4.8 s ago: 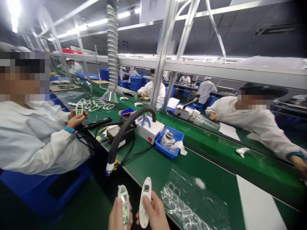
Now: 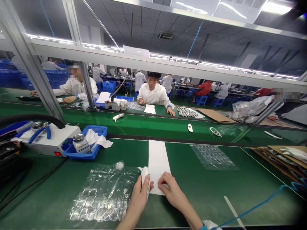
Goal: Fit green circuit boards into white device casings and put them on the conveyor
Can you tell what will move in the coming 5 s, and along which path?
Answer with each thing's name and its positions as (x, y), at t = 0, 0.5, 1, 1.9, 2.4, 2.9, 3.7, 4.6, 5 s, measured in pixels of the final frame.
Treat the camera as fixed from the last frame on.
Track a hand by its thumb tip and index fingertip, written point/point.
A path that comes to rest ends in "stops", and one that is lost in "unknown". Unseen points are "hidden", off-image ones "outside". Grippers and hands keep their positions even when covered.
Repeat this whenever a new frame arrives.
white casing with green circuit board: (144, 179) (140, 197) (130, 200) (129, 202) (125, 205) (120, 206) (119, 209) (121, 209) (110, 207)
white front cover with buttons: (148, 181) (141, 197) (131, 200) (130, 204) (125, 208) (121, 209) (119, 211) (121, 212) (111, 208)
left hand: (149, 175)/(151, 178) (135, 178)/(149, 198) (127, 181)/(140, 203) (132, 204)/(127, 196) (120, 188)/(133, 207) (116, 189)/(129, 212) (115, 189)/(128, 215) (115, 194)/(130, 205) (104, 192)/(122, 204)
right hand: (161, 185)/(160, 188) (148, 186)/(150, 194) (134, 184)/(135, 193) (130, 186)/(132, 195) (126, 188)/(130, 193) (126, 190)/(127, 197) (124, 192)/(126, 203) (121, 194)/(128, 197) (121, 199)/(125, 207)

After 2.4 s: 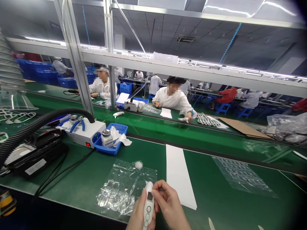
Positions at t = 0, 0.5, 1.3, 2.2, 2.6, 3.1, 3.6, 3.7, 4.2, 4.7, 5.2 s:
white casing with green circuit board: (148, 204) (145, 204) (145, 206) (145, 207) (137, 202) (132, 203) (133, 203) (134, 203) (142, 210) (130, 197) (141, 191)
white front cover with buttons: (149, 207) (146, 207) (145, 209) (146, 210) (138, 203) (130, 205) (133, 204) (134, 205) (143, 212) (130, 198) (135, 200)
left hand: (144, 186)/(155, 208) (141, 186)/(153, 212) (141, 186)/(153, 214) (140, 190)/(152, 206) (133, 187)/(147, 202) (143, 189)/(137, 200) (146, 195)/(140, 203) (150, 200)/(146, 203) (152, 213)/(153, 204) (127, 182)/(140, 191) (145, 199)/(147, 196)
right hand: (151, 187)/(154, 194) (151, 189)/(151, 196) (150, 191)/(151, 202) (148, 193)/(153, 197) (147, 197)/(149, 206) unknown

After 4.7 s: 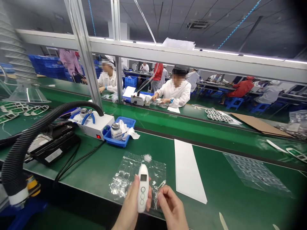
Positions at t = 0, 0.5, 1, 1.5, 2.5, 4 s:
white casing with green circuit board: (143, 188) (153, 183) (150, 190) (151, 191) (151, 196) (145, 182)
white front cover with buttons: (143, 189) (147, 191) (151, 192) (152, 193) (152, 198) (141, 182)
left hand: (139, 174)/(151, 183) (157, 190)/(159, 188) (165, 195)/(157, 187) (163, 196)/(158, 188) (154, 188)/(151, 184) (138, 170)/(151, 183)
right hand: (160, 191)/(157, 197) (154, 192)/(152, 199) (156, 185)/(156, 194) (155, 183)/(156, 189) (154, 184)/(156, 190) (146, 201)/(147, 197)

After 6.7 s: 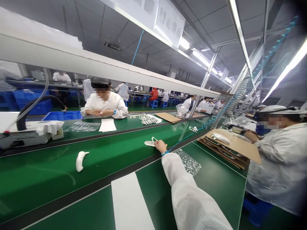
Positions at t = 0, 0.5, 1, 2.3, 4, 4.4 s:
white front cover with buttons: (150, 144) (146, 203) hidden hidden hidden hidden

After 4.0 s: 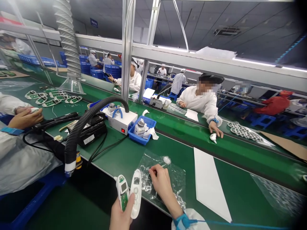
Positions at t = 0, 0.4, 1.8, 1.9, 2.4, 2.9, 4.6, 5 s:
white casing with green circuit board: (123, 193) (125, 188) (86, 198) (83, 199) (50, 206) (48, 207) (120, 197) (131, 196)
white front cover with buttons: (136, 193) (138, 191) (124, 192) (112, 192) (63, 195) (61, 197) (126, 195) (137, 195)
small clear display lens: (150, 171) (156, 170) (126, 179) (110, 180) (60, 186) (58, 188) hidden hidden
right hand: (151, 168)/(151, 173) (154, 169)/(154, 176) (121, 187)/(118, 195) (110, 185)/(107, 192) (69, 177)/(61, 197) (65, 179)/(60, 196) unknown

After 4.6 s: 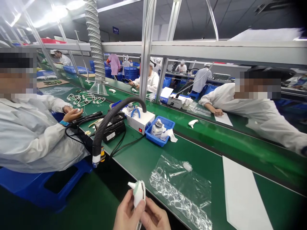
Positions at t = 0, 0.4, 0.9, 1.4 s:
white casing with green circuit board: (138, 195) (149, 197) (181, 210) (222, 226)
white front cover with buttons: (143, 194) (154, 197) (186, 212) outside
left hand: (144, 199)/(142, 190) (157, 203)/(155, 196) unknown

